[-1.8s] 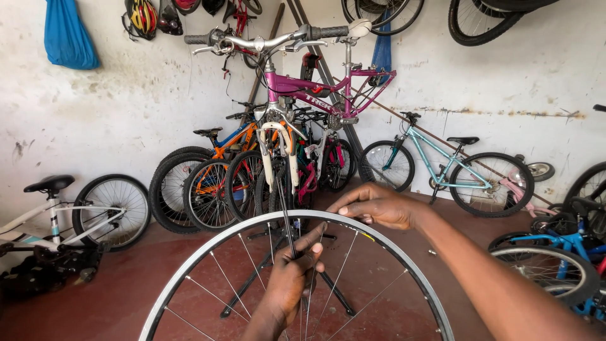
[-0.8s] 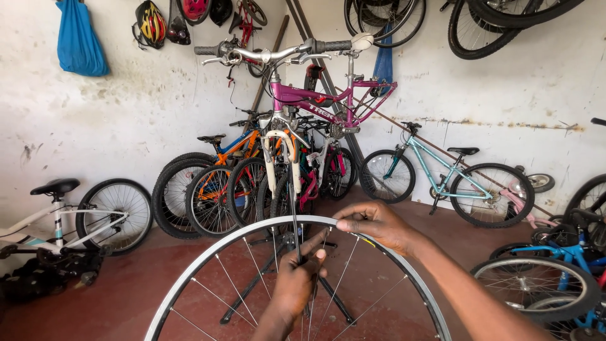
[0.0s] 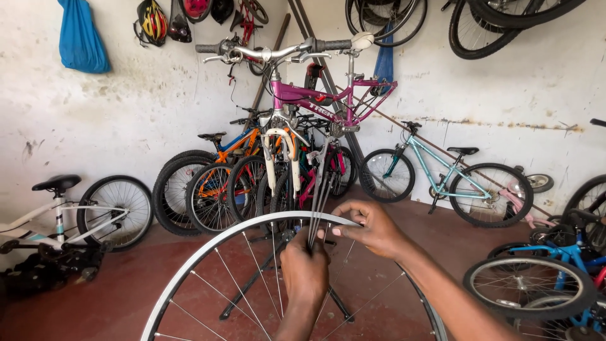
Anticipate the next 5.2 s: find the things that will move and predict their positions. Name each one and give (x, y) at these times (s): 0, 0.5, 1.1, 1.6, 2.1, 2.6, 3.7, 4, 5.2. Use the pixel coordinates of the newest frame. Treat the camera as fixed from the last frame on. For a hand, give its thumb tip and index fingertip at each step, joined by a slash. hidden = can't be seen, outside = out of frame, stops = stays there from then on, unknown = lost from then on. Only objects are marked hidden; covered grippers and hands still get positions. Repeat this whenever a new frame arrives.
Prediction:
bundle of metal spokes: (316, 216) (329, 217) (313, 218) (316, 218) (314, 213) (311, 210) (293, 210) (292, 205) (257, 212)
left hand: (316, 238)/(327, 243) (324, 241)/(328, 233) (324, 240)/(334, 232) (326, 238)/(328, 233) (328, 233)/(334, 234) (327, 229)/(326, 236) (319, 223)/(320, 227) (311, 220)/(320, 228) (307, 221)/(307, 223)
right hand: (337, 236)/(335, 220) (333, 234)/(334, 222) (336, 234)/(334, 223) (336, 232)/(333, 220) (345, 224)/(334, 219) (338, 217)/(330, 217) (325, 205)/(318, 208) (321, 205)/(317, 207) (300, 203)/(304, 209)

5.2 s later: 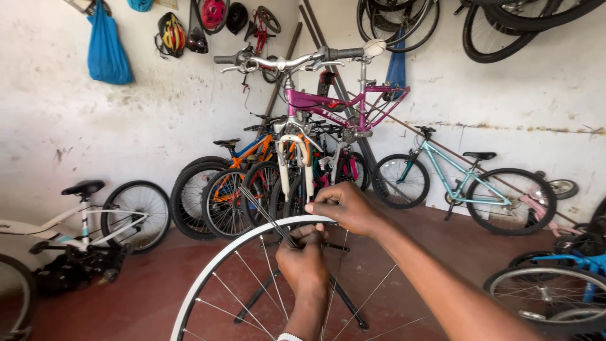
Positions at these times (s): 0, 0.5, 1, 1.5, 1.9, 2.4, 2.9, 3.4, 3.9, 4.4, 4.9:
bundle of metal spokes: (269, 220) (285, 216) (279, 218) (279, 219) (282, 217) (281, 219) (287, 219) (279, 218) (280, 218) (280, 217) (281, 213)
left hand: (318, 229)/(318, 231) (309, 231)/(316, 237) (312, 233)/(314, 234) (312, 234)/(313, 237) (301, 234)/(312, 236) (297, 231)/(313, 234) (309, 230)/(317, 232) (309, 236)/(313, 235) (304, 232)/(316, 232) (311, 235)/(313, 237) (294, 221)/(316, 237)

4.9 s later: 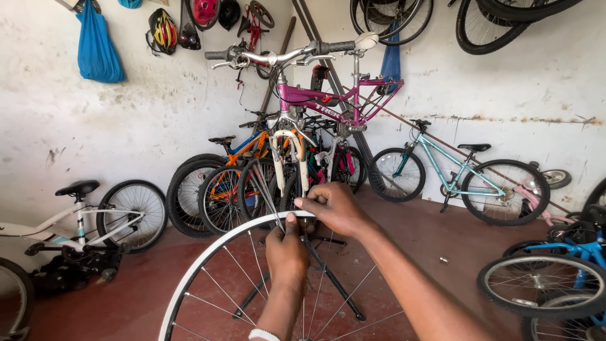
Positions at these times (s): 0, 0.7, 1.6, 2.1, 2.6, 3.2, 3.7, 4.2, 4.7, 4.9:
silver-rimmed bicycle wheel without tire: (303, 295) (296, 305) (304, 314) (301, 326) (302, 329) (306, 323) stops
bundle of metal spokes: (273, 207) (288, 280) (302, 286) (295, 285) (294, 289) (270, 264) (268, 267) stops
single metal spoke: hidden hidden hidden hidden (315, 287) (343, 338) outside outside outside outside
left hand: (286, 215)/(309, 230) (287, 304)/(304, 326) (302, 314)/(307, 326) (300, 314)/(308, 334) (297, 316)/(305, 330) (300, 293)/(303, 308) (298, 296)/(302, 310) (299, 296)/(303, 305) (298, 297)/(304, 315) (299, 295)/(304, 309)
right hand: (300, 205)/(308, 214) (304, 198)/(309, 204) (301, 311)/(297, 307) (305, 306)/(302, 310) (318, 299)/(312, 305) (342, 319)/(341, 336) outside (308, 329)/(300, 336) (307, 332)/outside outside

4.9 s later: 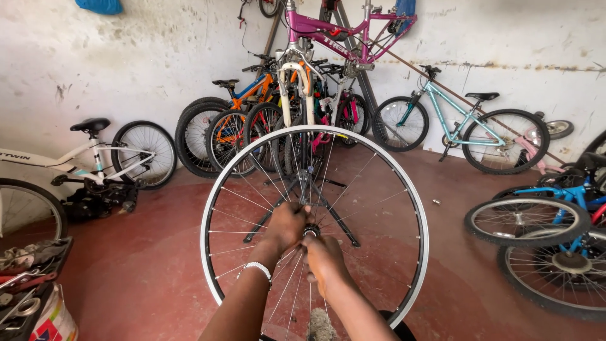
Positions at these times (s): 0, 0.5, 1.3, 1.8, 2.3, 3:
silver-rimmed bicycle wheel without tire: (313, 231) (314, 231) (314, 236) (313, 230) (313, 229) (310, 215)
bundle of metal spokes: (279, 187) (279, 188) (282, 190) (289, 197) (294, 196) (298, 208)
single metal spoke: (317, 275) (302, 266) (319, 237) (318, 214) (320, 212) (321, 201)
left hand: (307, 208)/(311, 220) (306, 209)/(310, 222) (303, 212)/(308, 223) (303, 214)/(308, 229) (304, 215)/(309, 231) (300, 230)/(303, 242)
right hand: (307, 241)/(301, 247) (304, 242)/(297, 258) (322, 242)/(311, 251) (319, 224)/(317, 232) (322, 226)/(318, 231) (323, 219)/(321, 228)

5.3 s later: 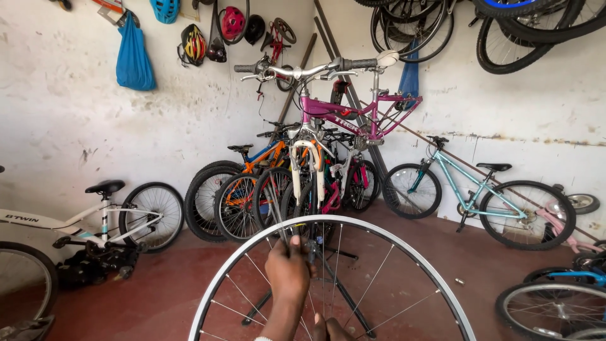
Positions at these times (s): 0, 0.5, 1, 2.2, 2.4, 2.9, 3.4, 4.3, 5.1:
bundle of metal spokes: (281, 220) (287, 219) (286, 224) (291, 224) (292, 224) (286, 229) (286, 227) (291, 227) (296, 231)
single metal spoke: hidden (314, 282) (317, 287) (326, 287) (327, 286) (325, 287) (322, 286) hidden hidden
left hand: (294, 239)/(308, 248) (309, 230)/(306, 227) (306, 235)/(308, 229) (311, 236)/(311, 229) (315, 239)/(310, 230) (314, 240)/(303, 231) (311, 236)/(303, 228) (312, 242)/(320, 230) (316, 245)/(323, 231)

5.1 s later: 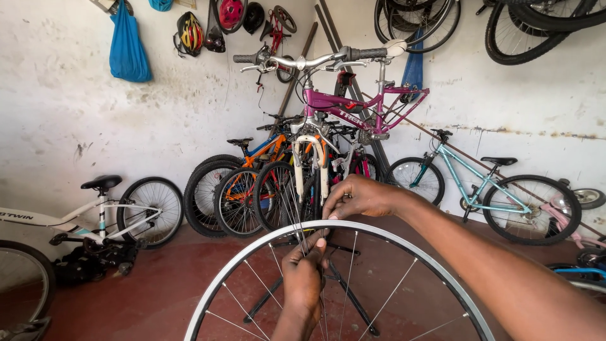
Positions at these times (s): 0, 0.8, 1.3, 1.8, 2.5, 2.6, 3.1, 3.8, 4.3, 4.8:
right hand: (334, 223)/(327, 219) (337, 223)/(328, 221) (335, 222)/(330, 221) (335, 222)/(326, 219) (334, 217)/(335, 219) (336, 211)/(336, 217) (331, 210)/(328, 213) (335, 222)/(328, 220) (335, 225)/(327, 221) (333, 227)/(326, 225)

